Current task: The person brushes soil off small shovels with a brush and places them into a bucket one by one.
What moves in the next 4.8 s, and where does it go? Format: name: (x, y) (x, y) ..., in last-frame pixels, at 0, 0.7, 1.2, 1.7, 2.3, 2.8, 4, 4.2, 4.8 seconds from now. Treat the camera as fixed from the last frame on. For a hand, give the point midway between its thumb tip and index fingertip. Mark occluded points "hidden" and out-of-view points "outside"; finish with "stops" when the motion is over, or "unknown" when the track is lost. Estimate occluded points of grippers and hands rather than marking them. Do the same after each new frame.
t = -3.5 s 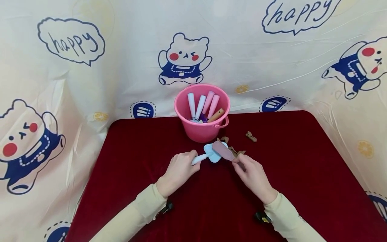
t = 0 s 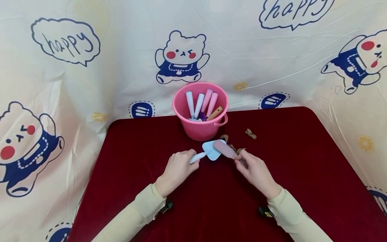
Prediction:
pale pink cleaning brush: (229, 153) (235, 148) (231, 151) (228, 151) (234, 152) (227, 160) (228, 159) (232, 155) (231, 157)

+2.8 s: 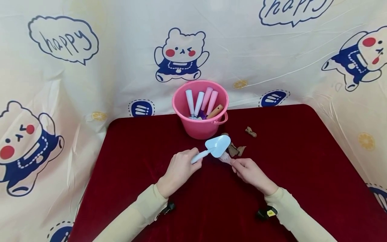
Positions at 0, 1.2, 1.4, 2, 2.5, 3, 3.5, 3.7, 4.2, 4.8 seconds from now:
light blue small shovel: (212, 149) (214, 150) (213, 150) (213, 151) (211, 150) (211, 151) (212, 149) (204, 133) (197, 105) (182, 107)
pale pink cleaning brush: (227, 159) (229, 158) (232, 154) (231, 155) (236, 149) (237, 149) (242, 147) (243, 148) (245, 150) (242, 152)
left hand: (193, 160) (195, 160) (195, 160) (194, 161) (192, 161) (193, 162) (191, 157) (181, 143) (178, 116) (176, 99)
right hand: (228, 167) (226, 165) (228, 162) (230, 164) (235, 161) (237, 160) (243, 160) (244, 161) (245, 163) (244, 166)

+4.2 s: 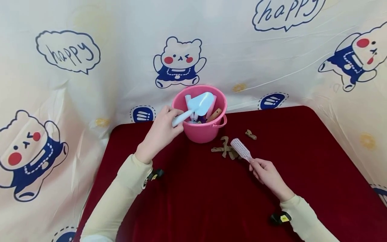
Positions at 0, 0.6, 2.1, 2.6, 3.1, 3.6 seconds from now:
light blue small shovel: (195, 109) (181, 111) (201, 111) stops
pale pink cleaning brush: (244, 152) (241, 154) (236, 156) (240, 156) (254, 152) (273, 151)
left hand: (176, 120) (175, 104) (176, 140) (173, 152) (172, 157) (167, 155)
right hand: (245, 165) (243, 168) (237, 169) (240, 169) (256, 169) (273, 166)

